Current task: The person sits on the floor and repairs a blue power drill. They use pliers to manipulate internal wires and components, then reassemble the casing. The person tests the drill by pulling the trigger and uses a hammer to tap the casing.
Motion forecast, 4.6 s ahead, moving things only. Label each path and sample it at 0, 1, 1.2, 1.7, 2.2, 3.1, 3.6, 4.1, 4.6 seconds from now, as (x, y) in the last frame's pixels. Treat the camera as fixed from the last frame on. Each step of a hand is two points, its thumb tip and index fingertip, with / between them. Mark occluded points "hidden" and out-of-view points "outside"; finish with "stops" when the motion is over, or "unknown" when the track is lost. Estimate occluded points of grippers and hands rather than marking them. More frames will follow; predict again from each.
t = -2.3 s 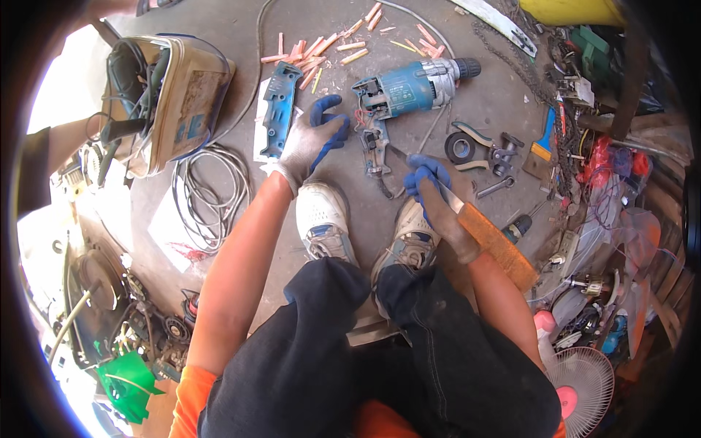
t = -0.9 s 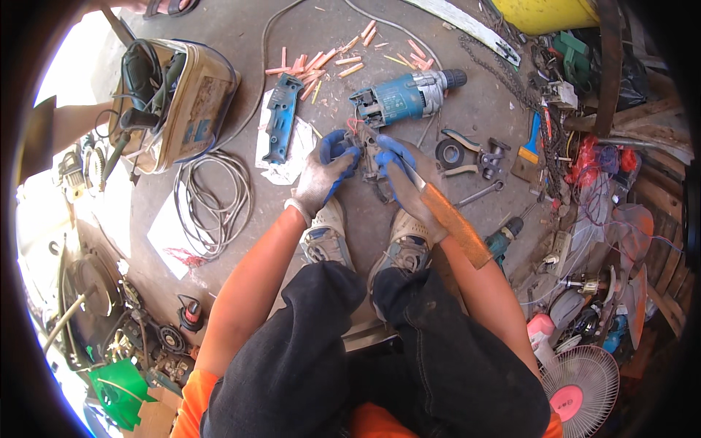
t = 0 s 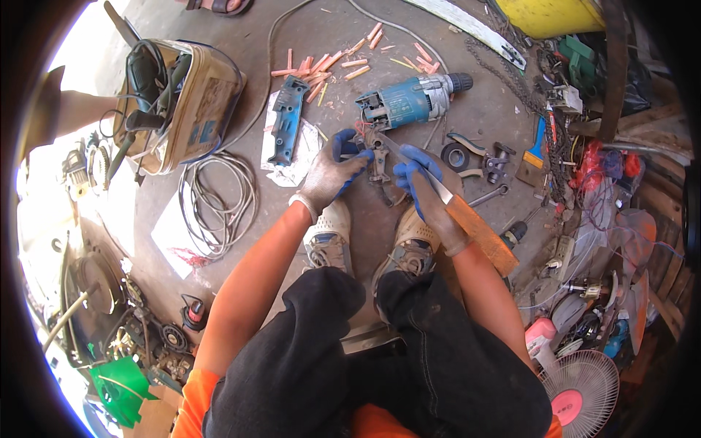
metal file with orange wooden handle: (460, 210) (496, 215) (483, 215) stops
small carbon brush holder with red wire: (359, 140) (356, 121) (353, 125) (358, 134) (408, 159) (389, 146) stops
left hand: (367, 157)/(352, 138) (359, 126)/(352, 116) (356, 130)/(352, 120) (357, 139)/(360, 134) (373, 144)/(373, 134) (373, 141)/(367, 135) (374, 143)/(372, 134) (382, 149)/(379, 138) (386, 149)/(383, 139)
right hand: (412, 166)/(405, 149) (453, 241)/(464, 253) (448, 249)/(457, 258) (401, 216)/(416, 197) (410, 174)/(413, 152) (395, 160)/(402, 142) (390, 154)/(398, 138) stops

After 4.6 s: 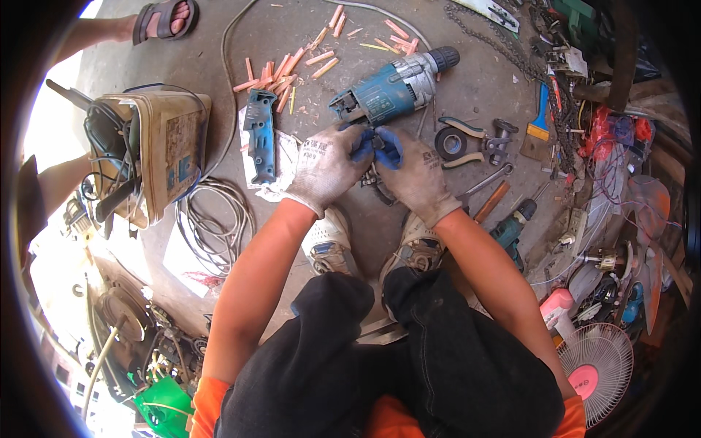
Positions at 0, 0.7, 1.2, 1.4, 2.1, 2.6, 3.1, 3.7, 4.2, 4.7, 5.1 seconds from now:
small carbon brush holder with red wire: (375, 141) (367, 147) (370, 151) (374, 145) (343, 159) (358, 162) (370, 157) (374, 154) stops
left hand: (370, 151)/(367, 138) (349, 158)/(361, 138) (355, 152)/(359, 140) (361, 148)/(368, 132) (349, 169)/(342, 126) (354, 176)/(359, 138) (358, 166)/(360, 157) (361, 166)/(363, 151) (359, 173)/(364, 146) (368, 166)/(367, 148) (371, 167)/(369, 148)
right hand: (379, 152)/(383, 133) (376, 157)/(377, 137) (375, 165)/(379, 141) (378, 163)/(382, 136) (370, 194)/(370, 168) (375, 182)/(373, 156) (379, 170)/(373, 146) (382, 168)/(378, 139) (383, 166)/(382, 128) (480, 114)/(488, 98) (477, 113)/(481, 105)

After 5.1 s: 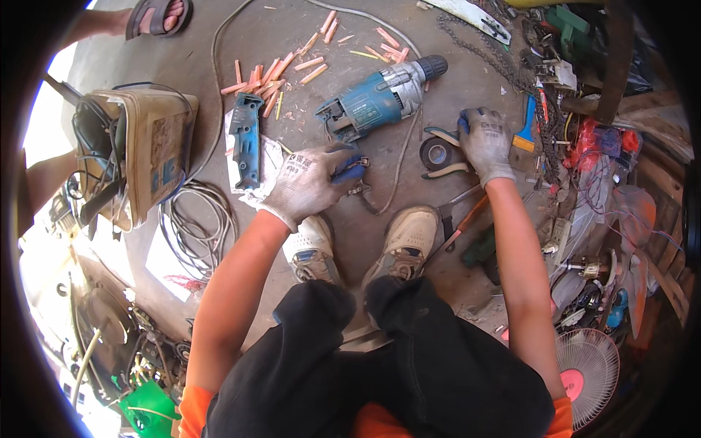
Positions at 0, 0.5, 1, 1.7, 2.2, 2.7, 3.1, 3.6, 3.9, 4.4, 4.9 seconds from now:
left hand: (356, 176)/(355, 156) (354, 178)/(354, 157) (353, 181)/(353, 159) (356, 179)/(356, 160) (352, 175)/(352, 155) (358, 169)/(358, 147) (353, 175)/(348, 161) (352, 175)/(352, 153) (349, 176)/(345, 157) (350, 180)/(346, 167) (354, 179)/(356, 164)
right hand: (464, 123)/(467, 116) (396, 155)/(393, 144) (379, 161)/(381, 153) (372, 161)/(372, 157) (366, 152)/(358, 153) (365, 148)/(352, 150) (369, 151)/(358, 150) (370, 161)/(355, 157) (371, 164)/(358, 155) (372, 171)/(357, 159) (372, 167)/(361, 147)

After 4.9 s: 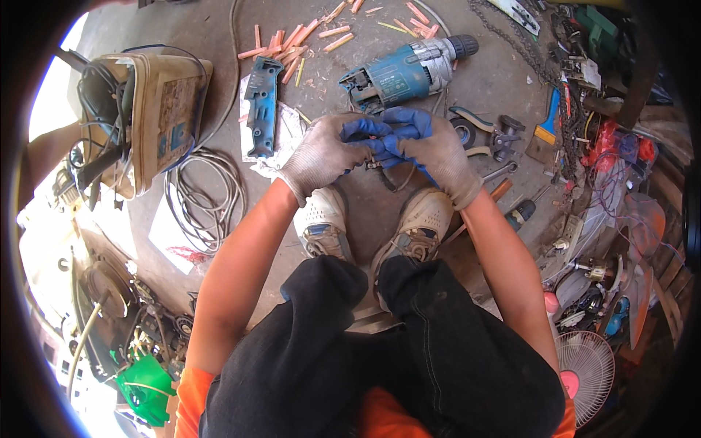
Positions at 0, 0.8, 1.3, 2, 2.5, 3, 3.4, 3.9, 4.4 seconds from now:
small carbon brush holder with red wire: (375, 137) (380, 138) (379, 130) (381, 133) (381, 125) (387, 129) (352, 121) (350, 113) (357, 104)
left hand: (376, 152)/(378, 137) (369, 149)/(374, 126) (374, 143)/(374, 128) (369, 147)/(369, 131) (372, 149)/(372, 107) (361, 151)/(367, 102) (356, 146)/(351, 110) (363, 137)/(345, 82) (371, 120)/(352, 78)
right hand: (395, 141)/(384, 120) (388, 142)/(383, 116) (389, 138)/(384, 107) (387, 145)/(384, 121) (385, 141)/(389, 111) (391, 141)/(388, 116) (394, 144)/(389, 116) (392, 122)/(378, 101) (385, 115)/(372, 100)

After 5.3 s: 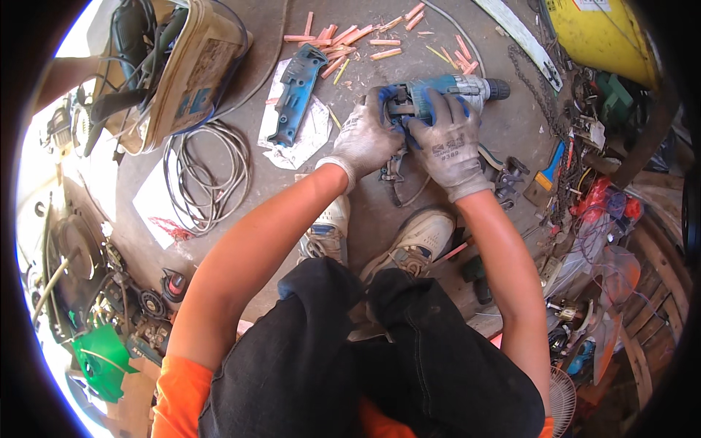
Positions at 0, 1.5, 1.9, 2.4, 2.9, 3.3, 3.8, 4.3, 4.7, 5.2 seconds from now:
small carbon brush holder with red wire: (392, 114) (384, 118) (380, 123) (382, 126) (379, 123) (382, 120) (380, 119) (380, 120) (397, 127) (390, 125)
left hand: (399, 131)/(389, 93) (393, 136)/(370, 87) (397, 159)/(371, 104) (370, 140)/(370, 123) (369, 122)/(373, 115) (378, 119)/(370, 109) (378, 124)/(376, 87) (376, 120)/(376, 86) (384, 143)/(397, 123) (381, 131)/(377, 123)
right hand: (417, 134)/(413, 125) (433, 133)/(433, 111) (431, 144)/(435, 120) (381, 167)/(400, 150) (403, 150)/(406, 151) (404, 149)/(401, 152) (404, 148)/(401, 153) (401, 151)/(402, 151) (393, 161)/(402, 151) (397, 158)/(403, 148)

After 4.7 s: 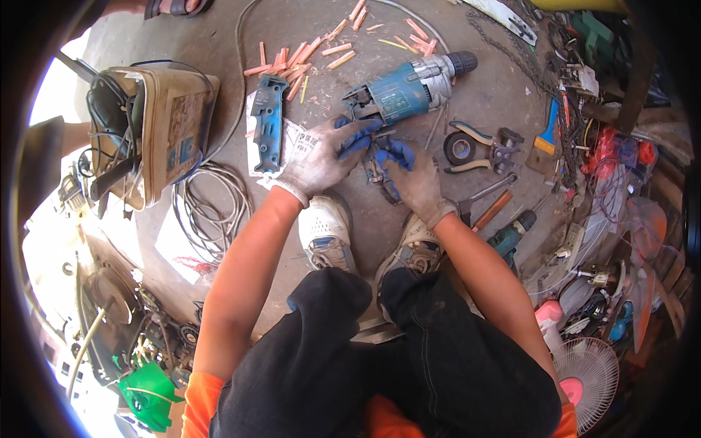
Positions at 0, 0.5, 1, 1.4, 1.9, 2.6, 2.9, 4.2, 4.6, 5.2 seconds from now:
left hand: (361, 148)/(370, 125) (358, 136)/(354, 128) (349, 126)/(349, 129) (349, 127)/(351, 126) (363, 156)/(363, 133) (371, 152)/(366, 134) (360, 143)/(360, 133) (358, 129)/(363, 124) stops
right hand: (382, 161)/(391, 149) (384, 158)/(390, 146) (381, 145)/(391, 143) (374, 143)/(385, 143) (377, 141)/(394, 144) stops

